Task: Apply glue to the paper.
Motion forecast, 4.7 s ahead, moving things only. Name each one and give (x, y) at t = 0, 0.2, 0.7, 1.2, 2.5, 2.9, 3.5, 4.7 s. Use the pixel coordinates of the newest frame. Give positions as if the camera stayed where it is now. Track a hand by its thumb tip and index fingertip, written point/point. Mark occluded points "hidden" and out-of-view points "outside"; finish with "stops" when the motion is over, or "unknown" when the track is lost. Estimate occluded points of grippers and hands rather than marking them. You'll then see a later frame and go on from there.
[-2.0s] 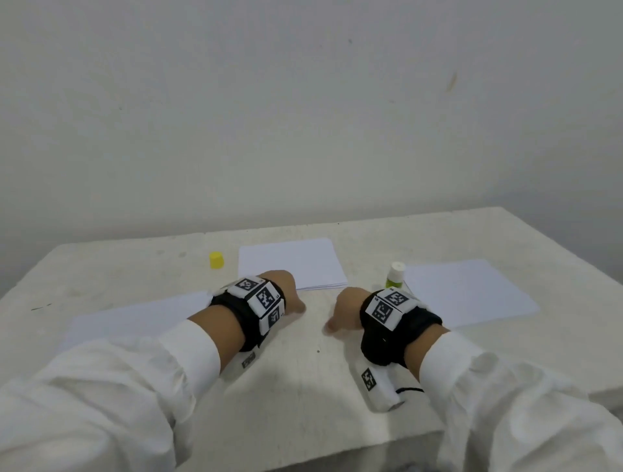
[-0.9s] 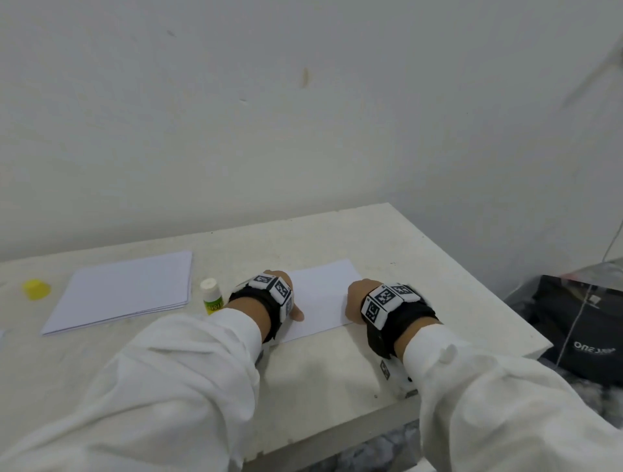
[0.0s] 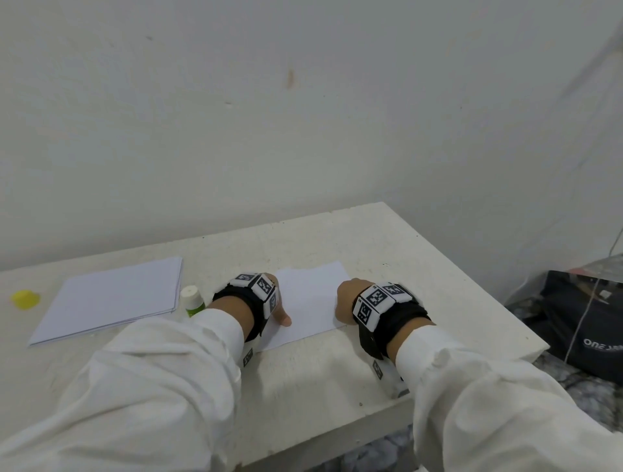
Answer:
yellow glue stick: (194, 304) (194, 304) (195, 306) (197, 309) outside (16, 348) (125, 317) outside
white paper sheet: (302, 304) (309, 297) (272, 292) outside outside stops
left hand: (294, 326)/(264, 305) (306, 322)/(278, 281) (264, 280)/(278, 260) (36, 282)/(51, 246) outside/(14, 403) outside/(7, 413) outside/(23, 390) outside/(24, 371)
right hand: (344, 310)/(347, 313) (339, 315)/(347, 314) (342, 312)/(344, 306) (187, 337)/(213, 310) outside/(13, 348) (23, 343)/(49, 332) (139, 315)/(142, 317) outside

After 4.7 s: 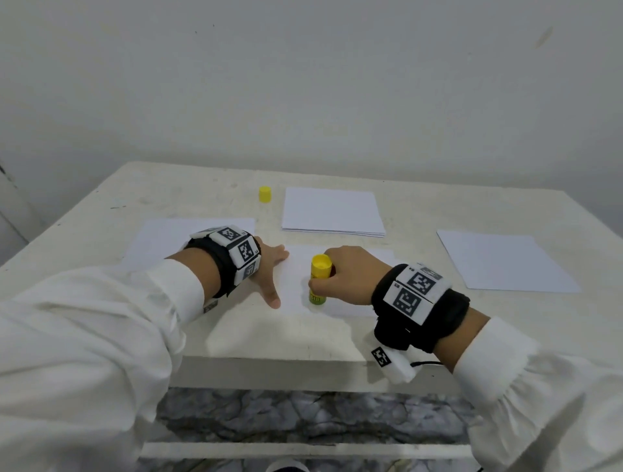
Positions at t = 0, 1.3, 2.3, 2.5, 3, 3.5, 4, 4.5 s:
yellow glue stick: (319, 279) (399, 237) (441, 230) (431, 230) (432, 240) stops
white paper sheet: (170, 240) (170, 240) (170, 240) (170, 240) (170, 240) (170, 240) (170, 240) (193, 245)
left hand: (279, 304)/(286, 246) (374, 300)/(362, 264) (373, 298)/(365, 260) (375, 297)/(364, 266) (367, 288)/(363, 270) (184, 260)/(174, 240) (157, 269)/(161, 253) (158, 267)/(160, 251)
right hand: (311, 283)/(331, 281) (389, 237)/(408, 239) (434, 242)/(432, 230) (424, 242)/(428, 227) (427, 263)/(458, 246) (253, 256)/(274, 249) (215, 273)/(244, 251) (219, 268)/(243, 242)

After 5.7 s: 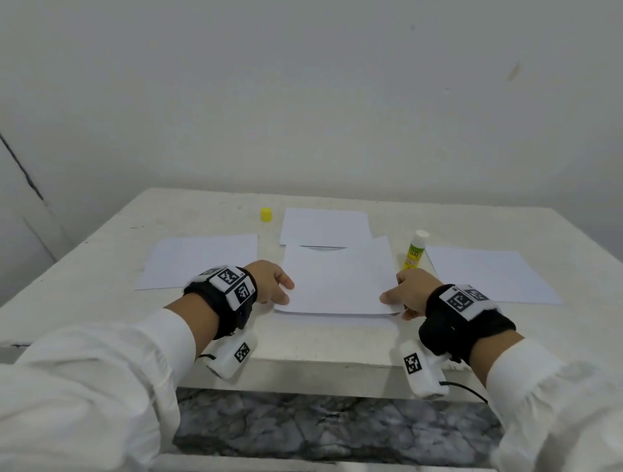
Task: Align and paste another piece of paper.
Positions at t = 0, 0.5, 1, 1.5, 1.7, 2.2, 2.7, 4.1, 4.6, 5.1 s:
white paper sheet: (338, 279) (335, 287) (333, 289) (333, 290) (334, 289) (333, 290) (334, 290) (324, 296) stops
left hand: (287, 300)/(291, 288) (284, 305)/(289, 296) (281, 310)/(288, 297) (280, 312)/(287, 298) (280, 312)/(287, 298) (279, 313)/(286, 300) (279, 312)/(287, 299) (282, 315)/(281, 278) (361, 324)/(357, 270) (286, 323)/(288, 261)
right hand: (382, 299)/(396, 293) (379, 308)/(394, 301) (377, 311)/(390, 301) (378, 310)/(385, 305) (387, 308)/(394, 304) (390, 312)/(393, 306) (390, 315)/(393, 304) (364, 318)/(369, 265) (367, 321)/(371, 266) (370, 326)/(360, 268)

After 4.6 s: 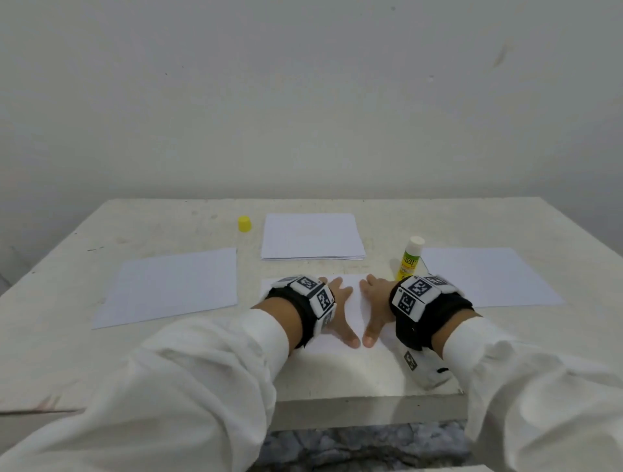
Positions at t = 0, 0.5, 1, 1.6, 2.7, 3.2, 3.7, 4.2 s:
white paper sheet: (352, 313) (352, 313) (352, 313) (352, 313) (305, 244) (310, 236) stops
left hand: (357, 345)/(348, 281) (273, 351)/(271, 276) (270, 356)/(271, 292) (273, 351)/(266, 277) (249, 245)/(257, 232) (269, 237)/(269, 230) (324, 272)/(304, 271) (476, 311)/(453, 307)
right hand: (363, 341)/(363, 275) (367, 347)/(351, 280) (275, 351)/(273, 295) (381, 344)/(363, 277) (350, 265)/(350, 257) (340, 251)/(353, 248) (342, 274)/(361, 276) (511, 293)/(513, 288)

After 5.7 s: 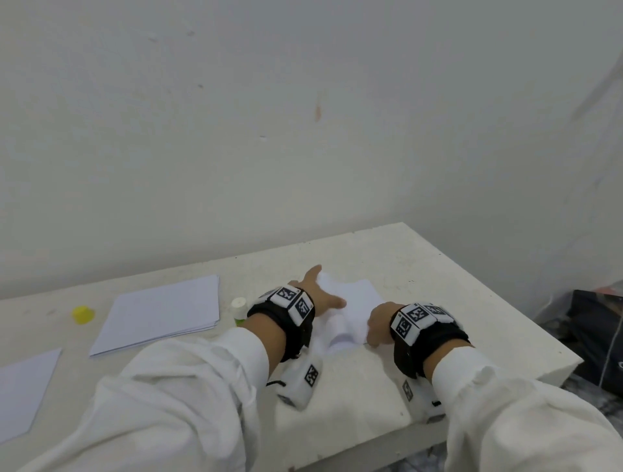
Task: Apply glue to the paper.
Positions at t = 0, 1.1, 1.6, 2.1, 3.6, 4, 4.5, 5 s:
yellow glue stick: (240, 312) (240, 312) (240, 312) (240, 312) (86, 364) (93, 362) (197, 335) (81, 378)
white paper sheet: (346, 313) (352, 314) (349, 316) (205, 446) outside stops
left hand: (350, 304)/(315, 264) (345, 326)/(318, 306) (344, 300)/(349, 282) (189, 419)/(206, 393) (87, 471)/(99, 416) (86, 461)/(101, 410) (85, 464)/(109, 396) outside/(98, 378)
right hand: (365, 342)/(378, 336) (365, 350)/(372, 340) (380, 342)/(381, 323) (315, 337)/(316, 317) (89, 357)/(104, 362) (88, 358)/(112, 350) (200, 329)/(209, 334) (80, 375)/(102, 372)

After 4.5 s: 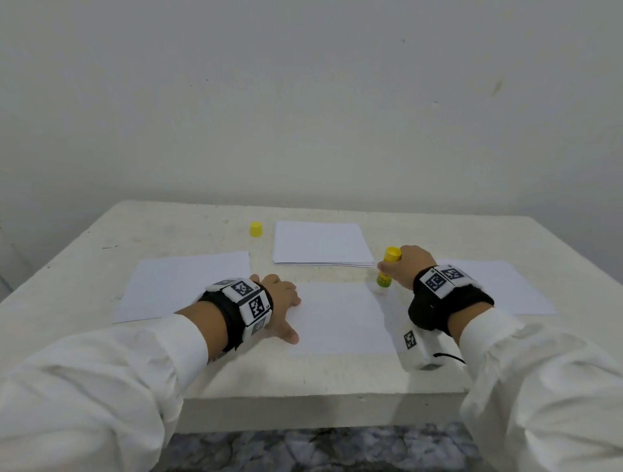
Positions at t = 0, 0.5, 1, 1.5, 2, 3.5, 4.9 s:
yellow glue stick: (388, 267) (315, 275) (302, 312) (385, 319) (396, 269) (426, 261) (416, 264)
left hand: (299, 340)/(297, 297) (291, 356)/(290, 281) (294, 357)/(293, 286) (291, 352)/(302, 286) (296, 349)/(308, 291) (383, 337)/(368, 292) (163, 303)/(158, 276)
right hand: (382, 264)/(400, 269) (306, 273)/(322, 274) (291, 311)/(310, 311) (375, 317)/(389, 320) (386, 266)/(401, 269) (418, 271)/(422, 261) (217, 296)/(242, 275)

